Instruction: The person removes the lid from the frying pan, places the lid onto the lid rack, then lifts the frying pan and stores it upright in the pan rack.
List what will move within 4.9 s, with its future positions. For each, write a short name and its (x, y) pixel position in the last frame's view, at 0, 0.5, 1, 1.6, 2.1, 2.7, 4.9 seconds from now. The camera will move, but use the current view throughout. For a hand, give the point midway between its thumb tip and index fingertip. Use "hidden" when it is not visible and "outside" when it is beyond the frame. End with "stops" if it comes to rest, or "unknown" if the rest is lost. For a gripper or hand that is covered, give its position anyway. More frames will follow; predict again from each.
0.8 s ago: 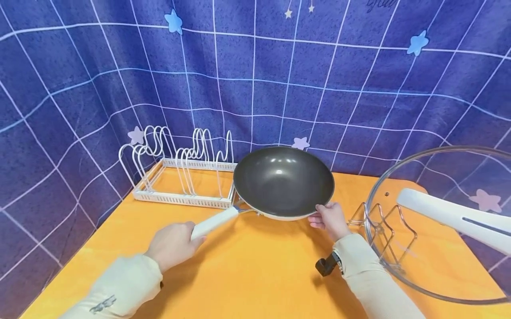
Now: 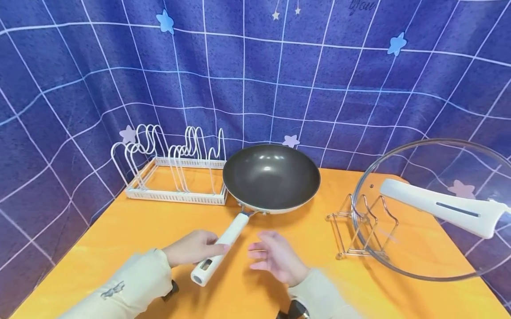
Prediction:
white frying pan with dark interior: (271, 180) (270, 179) (270, 180) (269, 179) (269, 179) (270, 179) (260, 127)
left hand: (220, 251) (236, 237) (244, 233) (248, 234) (254, 233) (256, 232) (270, 205)
right hand: (253, 233) (215, 249) (212, 249) (215, 254) (224, 251) (226, 254) (249, 243)

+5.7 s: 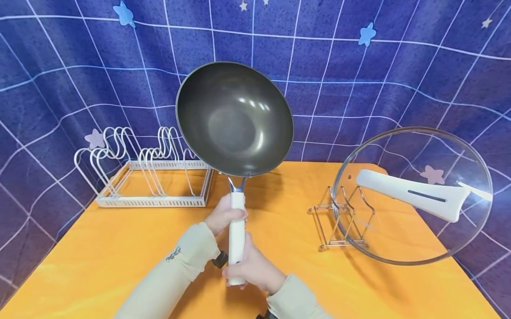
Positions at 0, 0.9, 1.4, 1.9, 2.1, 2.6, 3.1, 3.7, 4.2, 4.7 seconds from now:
white frying pan with dark interior: (235, 123) (219, 109) (216, 107) (204, 102) (197, 100) (198, 101) (193, 100) (171, 105) (164, 97) (156, 90)
left hand: (240, 210) (234, 213) (235, 216) (226, 214) (229, 218) (227, 218) (227, 217) (219, 221) (216, 223) (216, 214)
right hand: (223, 254) (223, 245) (220, 251) (209, 260) (217, 255) (218, 260) (218, 267) (220, 278) (219, 280) (211, 262)

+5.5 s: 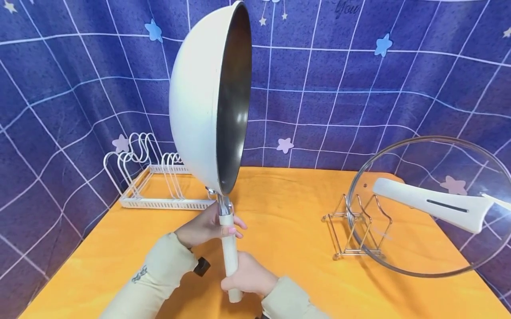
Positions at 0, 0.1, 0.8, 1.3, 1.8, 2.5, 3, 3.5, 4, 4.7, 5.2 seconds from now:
white frying pan with dark interior: (210, 105) (210, 104) (193, 98) (188, 97) (172, 97) (175, 109) (175, 116) (183, 121) (193, 128) (196, 134) (198, 137)
left hand: (228, 223) (229, 223) (222, 217) (217, 217) (204, 213) (200, 214) (201, 211) (203, 210) (207, 210) (207, 212) (206, 216)
right hand: (220, 279) (220, 278) (213, 273) (210, 277) (196, 275) (189, 275) (192, 274) (193, 274) (197, 275) (195, 278) (195, 280)

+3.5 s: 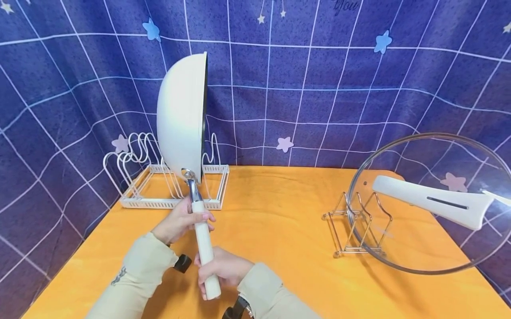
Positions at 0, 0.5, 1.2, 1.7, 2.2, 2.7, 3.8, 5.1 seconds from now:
white frying pan with dark interior: (182, 121) (192, 128) (195, 134) (197, 137) (197, 137) (199, 140) (202, 147) (204, 150)
left hand: (203, 210) (207, 209) (207, 212) (206, 216) (207, 216) (207, 216) (209, 221) (211, 222)
right hand: (194, 274) (198, 275) (195, 278) (195, 279) (196, 281) (196, 281) (198, 285) (200, 284)

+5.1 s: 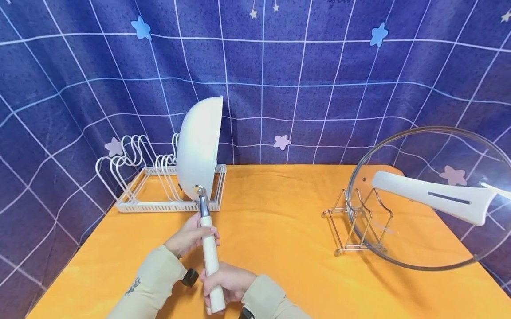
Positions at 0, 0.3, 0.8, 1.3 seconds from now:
right hand: (199, 289) (195, 285) (195, 284) (191, 282)

